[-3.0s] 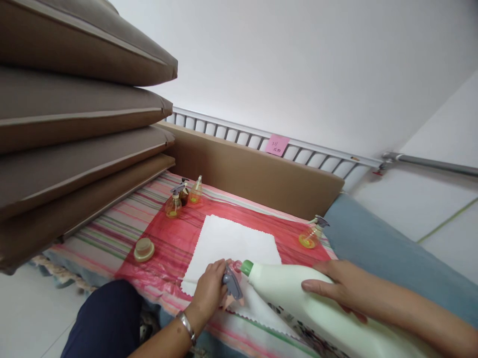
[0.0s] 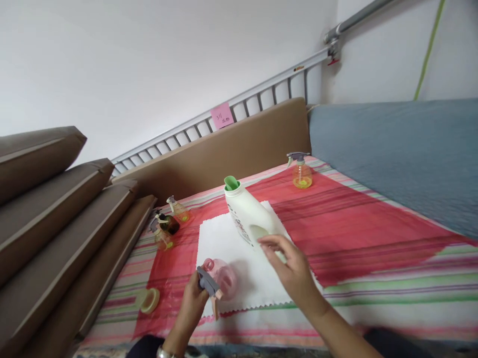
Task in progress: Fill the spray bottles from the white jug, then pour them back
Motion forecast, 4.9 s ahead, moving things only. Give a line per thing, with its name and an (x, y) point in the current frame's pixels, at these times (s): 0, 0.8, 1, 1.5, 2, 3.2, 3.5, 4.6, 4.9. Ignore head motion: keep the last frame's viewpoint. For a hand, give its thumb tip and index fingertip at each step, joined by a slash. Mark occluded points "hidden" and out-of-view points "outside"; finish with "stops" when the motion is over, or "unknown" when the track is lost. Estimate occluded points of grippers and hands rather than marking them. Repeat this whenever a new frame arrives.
pink spray bottle: (223, 278) (238, 284) (234, 289) (234, 294) (234, 294) (227, 285) (229, 285) (231, 285) (230, 290)
grey and pink spray head: (209, 284) (157, 269) (98, 267) (86, 273) (180, 268) (173, 260) stops
left hand: (213, 285)/(212, 276) (174, 261)/(174, 250) (121, 248)/(126, 237) (114, 251)/(124, 239) (196, 256)/(209, 257) (194, 248)/(199, 251) (194, 249)/(200, 251) (189, 247)/(195, 251) (195, 248)/(196, 253)
right hand: (264, 246)/(261, 242) (252, 270)/(240, 265) (247, 274)/(235, 269) (244, 275)/(235, 269) (248, 277)/(235, 275) (240, 291)/(235, 264) (244, 296)/(234, 266) (242, 304)/(242, 264) (248, 303)/(234, 268)

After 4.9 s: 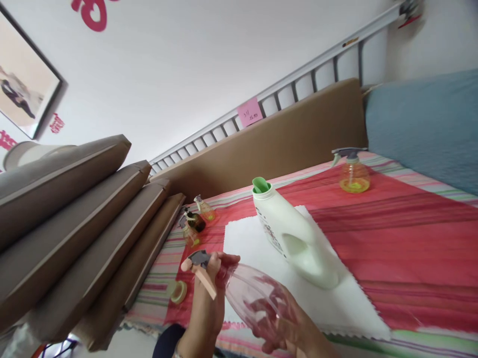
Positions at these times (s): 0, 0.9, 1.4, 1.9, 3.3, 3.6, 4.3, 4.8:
pink spray bottle: (258, 301) (249, 315) (209, 338) (179, 351) outside outside outside outside
grey and pink spray head: (198, 262) (192, 274) (125, 297) (91, 297) (89, 314) (89, 317) (90, 321) (106, 320)
left hand: (220, 252)/(221, 257) (206, 262)/(221, 276) (149, 284)/(155, 295) (118, 292)/(120, 300) (121, 298)/(127, 316) (124, 306)/(124, 322) (124, 310)/(129, 328) (135, 316)/(141, 329)
right hand: (280, 323)/(261, 277) (257, 337)/(247, 307) outside/(232, 302) outside/(195, 324) outside/(189, 331) (195, 353)/(183, 346) outside/(193, 334) (221, 328)/outside

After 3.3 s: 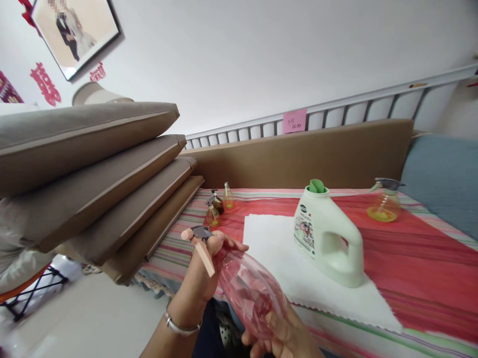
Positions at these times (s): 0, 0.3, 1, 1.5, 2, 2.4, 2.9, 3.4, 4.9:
pink spray bottle: (252, 292) (252, 295) (252, 296) (255, 305) (285, 283) (285, 277) (290, 276) (287, 271) (286, 271)
grey and pink spray head: (199, 236) (200, 238) (200, 242) (209, 245) (265, 260) (272, 251) (288, 255) (285, 257) (283, 248)
left hand: (226, 232)/(232, 245) (229, 238)/(232, 249) (228, 241)/(235, 254) (234, 248)/(243, 258) (284, 256)/(285, 260) (284, 249)/(287, 252) (291, 258)/(292, 260) (294, 265)/(293, 259) (295, 278)/(282, 251)
right hand: (266, 308)/(254, 277) (271, 290)/(244, 287) (280, 320)/(250, 282) (274, 284)/(239, 310) (292, 273)/(279, 277) (293, 272)/(291, 279) (287, 260)/(279, 245) (283, 260)/(282, 251) (280, 254)/(284, 252)

